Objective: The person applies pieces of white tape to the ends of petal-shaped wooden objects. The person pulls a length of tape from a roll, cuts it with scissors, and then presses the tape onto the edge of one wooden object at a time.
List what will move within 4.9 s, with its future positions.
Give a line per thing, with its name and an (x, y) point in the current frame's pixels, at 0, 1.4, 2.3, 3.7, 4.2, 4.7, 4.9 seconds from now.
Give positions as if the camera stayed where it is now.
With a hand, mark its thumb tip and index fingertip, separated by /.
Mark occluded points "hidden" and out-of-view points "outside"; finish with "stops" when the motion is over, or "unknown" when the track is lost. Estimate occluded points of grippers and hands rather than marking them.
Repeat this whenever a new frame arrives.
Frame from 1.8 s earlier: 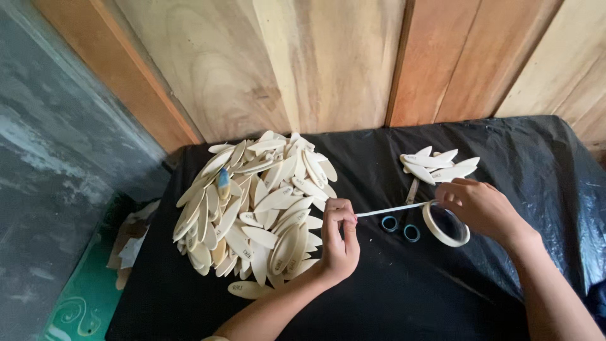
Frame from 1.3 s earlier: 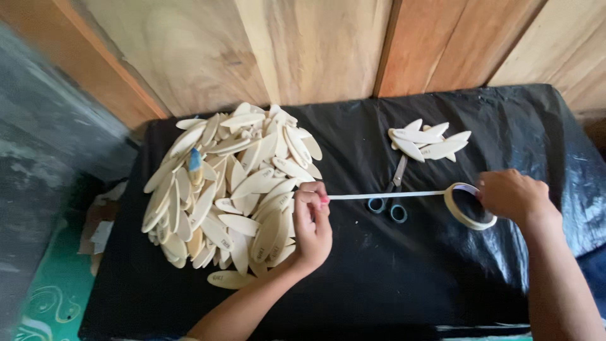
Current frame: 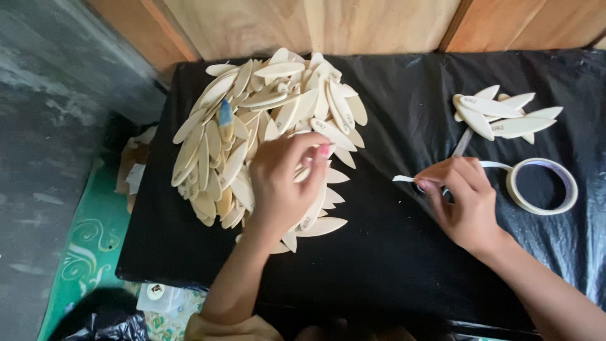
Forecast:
petal-shaped wooden piece: (312, 153) (402, 172) (407, 176) (410, 168) stops
left hand: (328, 155)/(331, 148) (382, 181)/(376, 174) (390, 183)/(401, 167) stops
right hand: (418, 178)/(419, 183) (413, 177)/(411, 182) (407, 184)/(408, 187) (409, 180)/(409, 182) stops

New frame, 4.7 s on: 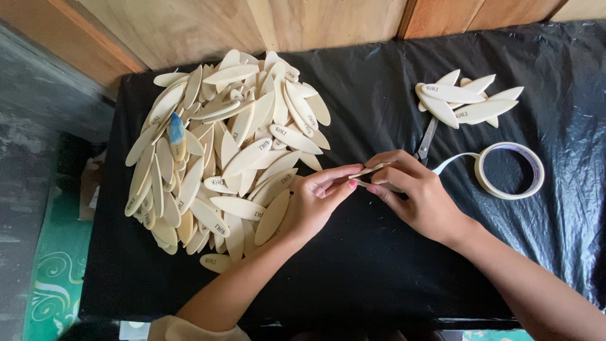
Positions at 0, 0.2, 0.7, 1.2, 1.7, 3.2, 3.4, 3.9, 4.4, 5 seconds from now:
petal-shaped wooden piece: (372, 170) (371, 170) (372, 170) (371, 170) (375, 171) (384, 179) stops
left hand: (358, 185)/(360, 168) (358, 185)/(361, 168) (359, 186)/(362, 168) (359, 186)/(361, 168) (357, 186)/(360, 174) (359, 192)/(361, 181) (360, 191)/(362, 182) (363, 194)/(363, 185) (363, 195)/(362, 190) (362, 195)/(360, 192)
right hand: (368, 186)/(370, 186) (369, 187)/(368, 185) (369, 187)/(369, 187) (368, 188)/(367, 187) (369, 185)/(372, 185) (371, 186)/(383, 191) (371, 186)/(382, 191) (370, 186)/(380, 193) stops

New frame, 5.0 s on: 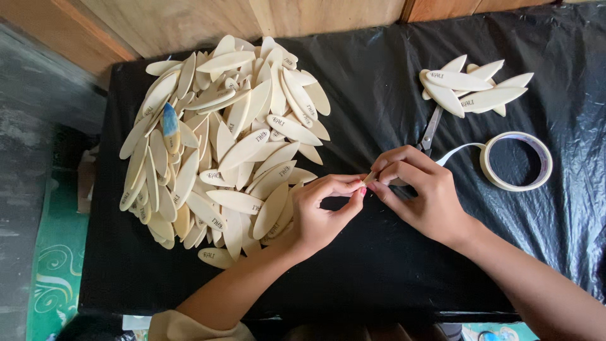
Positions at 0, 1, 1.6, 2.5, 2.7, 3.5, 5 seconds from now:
petal-shaped wooden piece: (383, 174) (381, 171) (381, 171) (380, 175) (378, 175) (374, 171) (366, 177)
left hand: (362, 189)/(360, 186) (358, 184)/(339, 199) (357, 186)/(334, 207) (361, 189)/(335, 211) (365, 190)/(339, 206) (357, 186)/(337, 203) (360, 183)/(356, 175)

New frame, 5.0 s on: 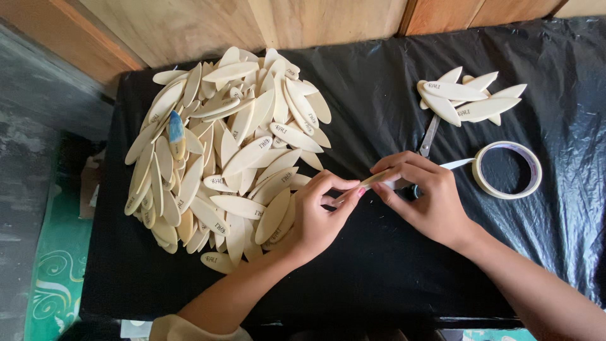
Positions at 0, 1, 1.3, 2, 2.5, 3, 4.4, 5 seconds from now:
roll of white tape: (507, 170) (507, 170) (507, 170) (507, 170) (507, 170) (507, 170) (494, 177) (492, 177)
petal-shaped wooden piece: (367, 183) (363, 190) (361, 191) (358, 193) (356, 194) (356, 193) (353, 196) (351, 197)
left hand: (361, 189)/(357, 182) (366, 196)/(358, 192) (364, 193)/(356, 192) (363, 194)/(354, 192) (362, 194)/(354, 194) (363, 195)/(353, 194) (362, 192)/(362, 179) (360, 193)/(357, 181)

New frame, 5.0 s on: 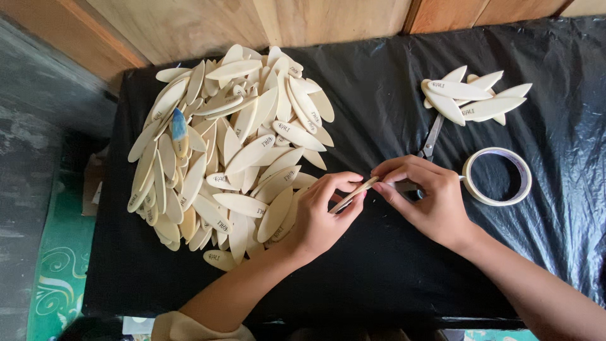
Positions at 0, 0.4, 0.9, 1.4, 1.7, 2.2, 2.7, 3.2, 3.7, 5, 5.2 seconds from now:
petal-shaped wooden piece: (353, 195) (355, 196) (354, 196) (355, 198) (352, 198) (350, 199) (350, 201) (350, 206) (348, 197) (345, 209) (344, 207)
left hand: (362, 192)/(360, 179) (366, 194)/(360, 179) (365, 195)/(360, 181) (370, 199)/(361, 183) (367, 194)/(363, 182) (368, 194)/(367, 184) (370, 198)/(366, 192) (372, 204)/(368, 197) (369, 195)/(367, 185) (371, 208)/(371, 204) (371, 205)/(370, 203)
right hand: (376, 184)/(381, 191) (376, 185)/(380, 191) (377, 184)/(379, 189) (377, 184)/(381, 191) (376, 187)/(378, 194) (377, 193)/(379, 199) (376, 193)/(378, 199) (378, 196)/(381, 202) (377, 193)/(379, 193) (378, 212)/(377, 205) (377, 209)/(378, 203)

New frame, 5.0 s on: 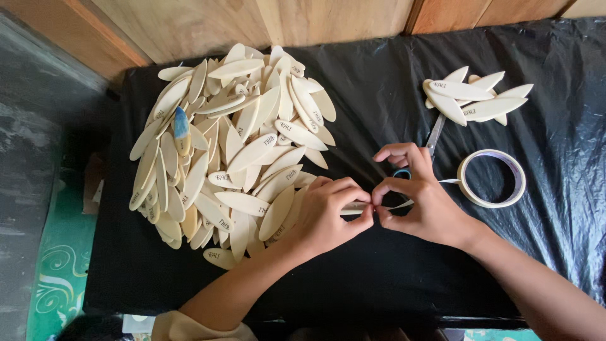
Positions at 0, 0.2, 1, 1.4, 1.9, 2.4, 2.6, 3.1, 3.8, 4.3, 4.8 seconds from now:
roll of white tape: (491, 178) (491, 178) (486, 182) (485, 181) (485, 181) (475, 184) stops
petal-shaped wooden piece: (347, 207) (345, 205) (342, 199) (341, 199) (341, 199) (343, 193) (341, 189) (340, 189) (332, 184) (339, 175) (351, 180)
left hand: (372, 206)/(372, 202) (372, 204)/(371, 201) (367, 192)/(367, 191) (368, 191)/(364, 188) (367, 194)/(365, 191) (357, 186)/(362, 186) (353, 177)/(360, 174) (355, 181)/(366, 189) (337, 176)/(342, 166) (349, 181)/(340, 158) (364, 190)/(350, 169)
right hand: (379, 211)/(378, 204) (378, 208)/(379, 202) (375, 196)/(372, 194) (374, 194)/(383, 176) (374, 200)/(385, 172) (374, 202)/(375, 202) (382, 195)/(382, 193) (380, 195)/(383, 187) (383, 186)/(388, 168) (374, 189)/(372, 179) (371, 195)/(372, 198)

